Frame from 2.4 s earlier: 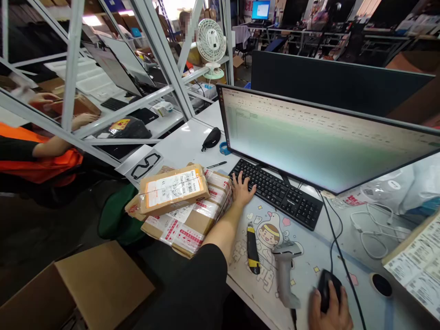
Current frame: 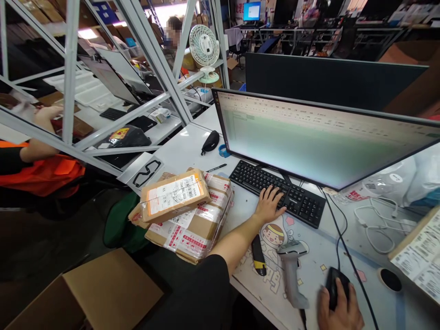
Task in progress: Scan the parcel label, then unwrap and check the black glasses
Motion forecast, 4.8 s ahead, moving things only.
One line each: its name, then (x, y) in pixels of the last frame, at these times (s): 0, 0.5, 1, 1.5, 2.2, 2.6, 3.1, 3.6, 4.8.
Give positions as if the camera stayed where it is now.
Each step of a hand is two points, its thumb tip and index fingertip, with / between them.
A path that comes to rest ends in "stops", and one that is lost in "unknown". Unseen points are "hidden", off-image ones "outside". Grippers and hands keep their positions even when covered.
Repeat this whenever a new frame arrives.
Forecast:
small cardboard parcel with orange tape and white label: (175, 195) (175, 195) (181, 190) (248, 223) (259, 237) (252, 238) (253, 253) (248, 260) (243, 265)
gray handheld barcode scanner: (291, 268) (291, 268) (295, 257) (295, 255) (312, 266) (296, 260) (308, 252) (295, 257) (294, 264)
left hand: (286, 208)/(283, 194) (248, 281)/(255, 259) (170, 213)/(168, 177) (227, 253)/(227, 201) (247, 261)/(241, 222) (243, 262)/(238, 224) (254, 276)/(237, 235) (249, 253)/(239, 239) (240, 253)/(241, 247)
right hand: (323, 287)/(341, 278) (325, 291)/(342, 278) (292, 260)/(309, 251) (284, 267)/(304, 261) (320, 296)/(333, 295) (306, 284)/(316, 286) (302, 270)/(309, 271) (277, 271)/(282, 254) (246, 259)/(262, 240)

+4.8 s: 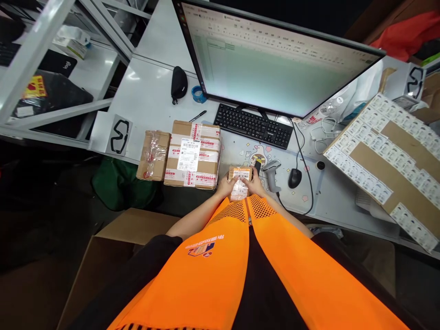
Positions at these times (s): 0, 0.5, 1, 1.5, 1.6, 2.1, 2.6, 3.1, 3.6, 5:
gray handheld barcode scanner: (271, 174) (271, 174) (271, 174) (271, 174) (271, 174) (271, 174) (271, 174) (271, 174) (272, 169) (267, 188)
left hand: (237, 177)/(236, 174) (237, 173)/(235, 172) (237, 168)/(237, 168) (238, 168)/(239, 168) stops
right hand: (242, 178)/(250, 166) (245, 169)/(250, 169) (245, 172)/(248, 171) (246, 172)/(249, 172) (246, 172)/(249, 172) (245, 177)/(250, 170) (244, 179)/(248, 170) (244, 180)/(247, 169) (265, 177)/(277, 170) (267, 196)/(266, 194)

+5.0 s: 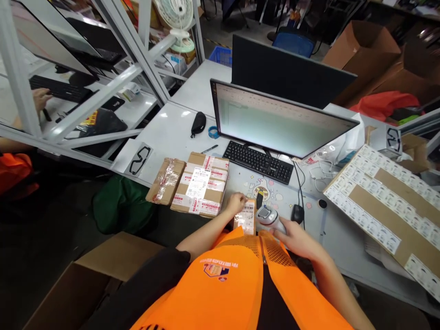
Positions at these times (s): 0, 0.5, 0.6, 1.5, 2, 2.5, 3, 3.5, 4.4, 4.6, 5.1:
small cardboard parcel with orange tape and white label: (245, 215) (244, 213) (243, 214) (243, 213) (242, 213) (240, 211) (240, 211) (240, 209) (245, 207) stops
gray handheld barcode scanner: (271, 219) (270, 217) (270, 218) (266, 213) (265, 213) (266, 214) (263, 211) (260, 211) (277, 211) (277, 214) (275, 215)
left hand: (245, 197)/(246, 201) (241, 204)/(240, 200) (241, 205)/(240, 199) (242, 200)/(241, 199) (240, 199)/(239, 197) (236, 201)/(238, 198) (234, 201)/(236, 201) (236, 202)/(237, 200) (243, 192)/(243, 179) (242, 214)/(234, 195) (242, 210)/(235, 200)
right hand: (271, 228)/(269, 226) (271, 228)/(272, 228) (270, 228)/(272, 229) (266, 224)/(267, 223) (266, 223)/(269, 224) (267, 225)/(267, 223) (263, 221)/(264, 220) (261, 221)/(261, 219) (275, 221)/(276, 223) (275, 223)/(276, 227) (274, 224)/(274, 225)

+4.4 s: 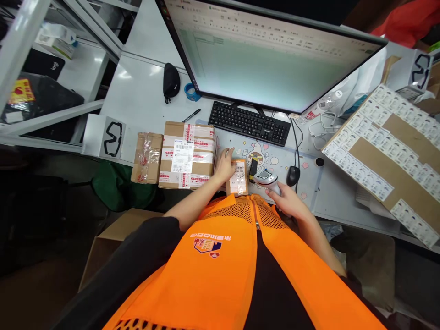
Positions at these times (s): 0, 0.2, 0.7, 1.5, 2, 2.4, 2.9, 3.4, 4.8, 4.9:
small cardboard parcel with orange tape and white label: (238, 178) (237, 177) (236, 176) (238, 176) (241, 177) (243, 188) (239, 192) stops
left hand: (234, 163)/(233, 149) (236, 185)/(225, 167) (236, 181)/(228, 172) (238, 174)/(228, 170) (240, 174)/(234, 171) (242, 184)/(227, 161) (235, 175)/(231, 167) (234, 167)/(233, 168) (240, 174)/(232, 172) (239, 172)/(231, 173)
right hand: (266, 190)/(268, 191) (267, 192)/(269, 195) (266, 193)/(267, 194) (261, 194)/(264, 195) (266, 182)/(274, 172) (249, 172)/(249, 163) (243, 177)/(243, 170) (240, 179)/(242, 168) (243, 174)/(240, 168) (243, 175)/(239, 168)

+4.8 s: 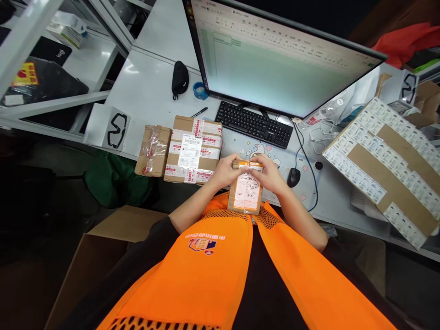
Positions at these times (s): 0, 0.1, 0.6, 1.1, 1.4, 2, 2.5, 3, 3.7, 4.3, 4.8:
left hand: (249, 169)/(241, 167) (248, 166)/(239, 168) (247, 164)/(239, 168) (246, 165)/(243, 166) (245, 163)/(241, 166) (246, 164)/(241, 168) (246, 161)/(242, 166) stops
right hand: (251, 169)/(248, 164) (251, 170)/(247, 164) (251, 172)/(245, 164) (248, 174)/(242, 161) (248, 174)/(243, 162) (244, 176)/(242, 164) (244, 176)/(242, 164) (246, 171)/(243, 163) (248, 172)/(247, 164) (265, 158)/(262, 151) (263, 177)/(278, 171)

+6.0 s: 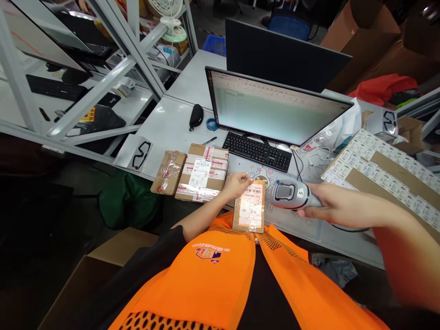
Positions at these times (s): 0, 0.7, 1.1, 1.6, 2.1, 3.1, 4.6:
small cardboard parcel with orange tape and white label: (250, 206) (241, 205) (242, 208) (247, 193) stops
gray handheld barcode scanner: (294, 194) (280, 193) (278, 193) (278, 193) (278, 193) hidden hidden
left hand: (253, 180)/(247, 186) (245, 182)/(240, 183) (246, 187)/(242, 182) (247, 177)/(249, 176) (243, 155)/(236, 147) unknown

